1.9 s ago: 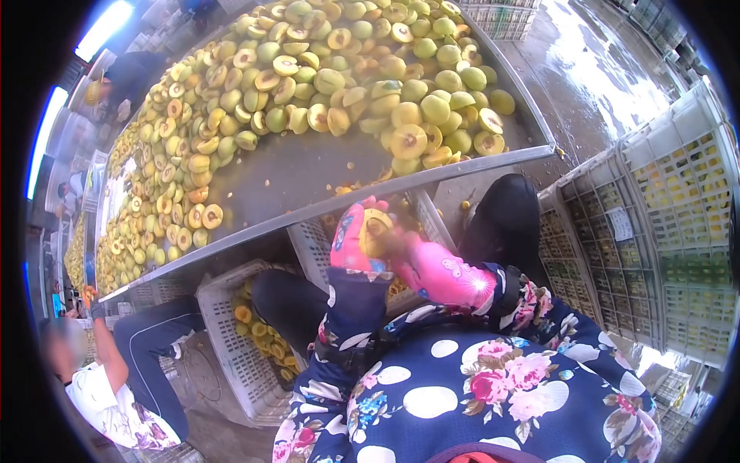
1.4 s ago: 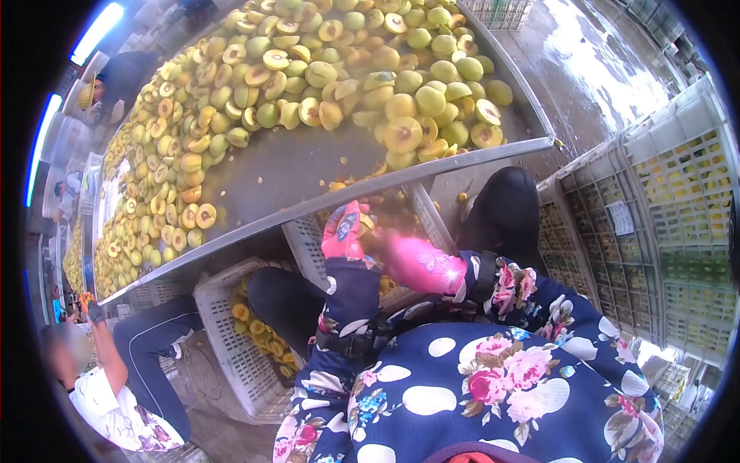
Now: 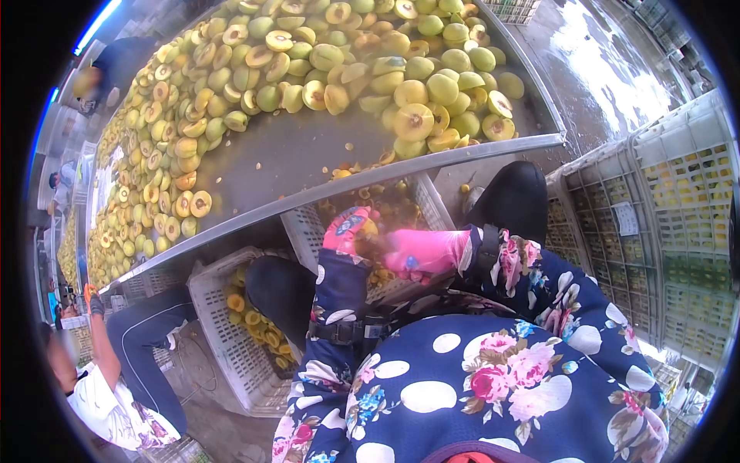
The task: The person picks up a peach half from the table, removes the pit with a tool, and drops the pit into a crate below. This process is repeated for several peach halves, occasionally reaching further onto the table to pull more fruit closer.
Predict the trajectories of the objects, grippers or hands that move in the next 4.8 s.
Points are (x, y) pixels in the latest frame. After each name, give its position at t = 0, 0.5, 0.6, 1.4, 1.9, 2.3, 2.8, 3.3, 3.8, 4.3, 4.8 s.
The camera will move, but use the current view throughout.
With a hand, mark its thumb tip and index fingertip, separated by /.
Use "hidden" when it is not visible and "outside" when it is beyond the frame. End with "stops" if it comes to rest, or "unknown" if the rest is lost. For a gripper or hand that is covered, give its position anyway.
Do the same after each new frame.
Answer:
metal pitting knife: (376, 243) (374, 245) (371, 247) (364, 249) (408, 244) (436, 240) (445, 211) (402, 230) (397, 229) (393, 238) (386, 233)
yellow peach half: (367, 231) (367, 232) (365, 231) (244, 260) hidden hidden hidden hidden hidden hidden hidden
yellow peach half: (414, 122) (414, 122) (414, 122) (414, 122) (414, 122) (413, 138) (373, 186) (368, 218) (374, 224) (372, 230) (375, 220)
left hand: (364, 212)/(366, 208) (361, 216)/(364, 210) (356, 216)/(360, 208) (228, 242)/(230, 230) (365, 124)/(359, 106) (419, 148)/(405, 114) (367, 176)/(373, 161) (337, 198)/(365, 180) (348, 206)/(367, 188) (354, 209)/(369, 200) (355, 212)/(355, 209)
right hand: (385, 263)/(396, 271) (383, 267)/(399, 275) (378, 267)/(394, 276) (366, 277)/(371, 285) (418, 293)/(408, 287) (443, 260)/(441, 253) (447, 236)/(435, 228) (411, 259)/(416, 242) (403, 258)/(413, 244) (399, 260)/(398, 246) (389, 249)/(380, 239)

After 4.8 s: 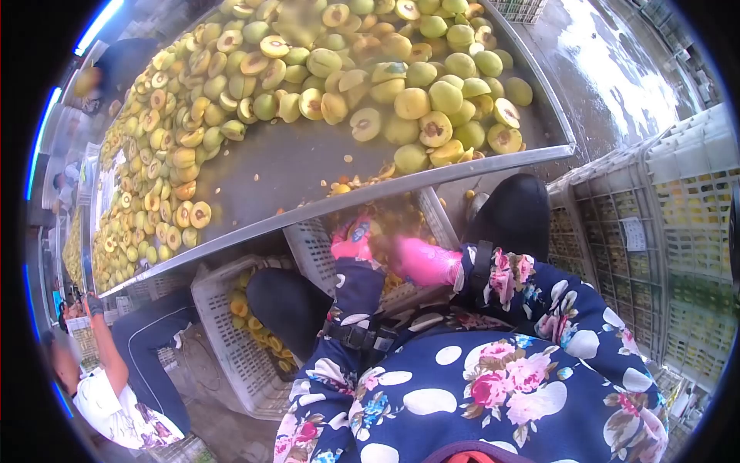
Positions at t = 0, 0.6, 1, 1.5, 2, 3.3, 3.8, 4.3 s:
yellow peach half: (375, 235) hidden hidden hidden hidden (400, 263) (353, 243) (235, 303)
left hand: (355, 227)/(355, 223) (361, 234)/(362, 227) (430, 230)/(431, 224) (572, 258)/(572, 257) (543, 241)/(545, 239) (366, 248)/(375, 243) (338, 240)/(347, 232) (234, 301)/(225, 280)
right hand: (390, 263)/(381, 252) (391, 275)/(385, 268) (376, 319)/(390, 304) (444, 258)/(446, 258) (433, 270)/(432, 275) (400, 298)/(410, 306) (407, 288)/(415, 291) (412, 275)/(423, 276)

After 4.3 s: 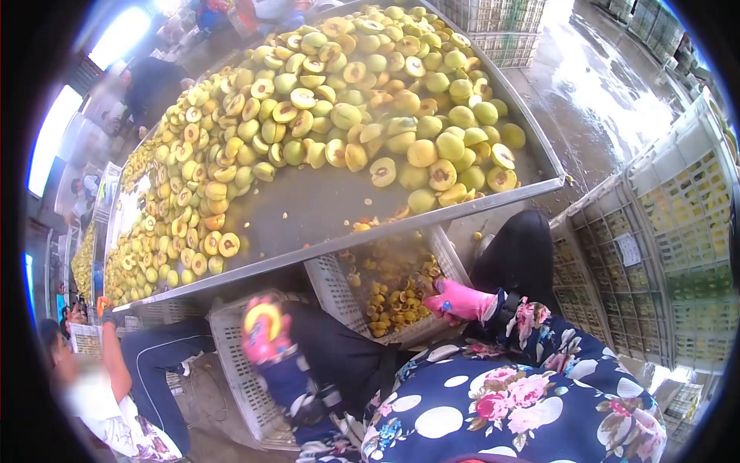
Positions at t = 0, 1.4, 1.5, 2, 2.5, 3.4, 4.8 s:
metal pitting knife: hidden (444, 221) (442, 222) (447, 242) (452, 247) (401, 281) hidden
yellow peach half: hidden (426, 249) (422, 253) (425, 268) (403, 262) (378, 285) (392, 286)
left hand: (262, 318)/(254, 300) (375, 253)/(382, 226) (369, 241)/(393, 224) (401, 249)/(425, 240) (369, 245)/(410, 236) (348, 260)/(384, 253) (380, 264)/(373, 264)
right hand: (425, 302)/(435, 304) (444, 248)/(432, 241) (440, 252)/(429, 242) (441, 266)/(424, 242) (448, 271)/(439, 255) (417, 297)/(416, 280) (405, 302)/(407, 293)

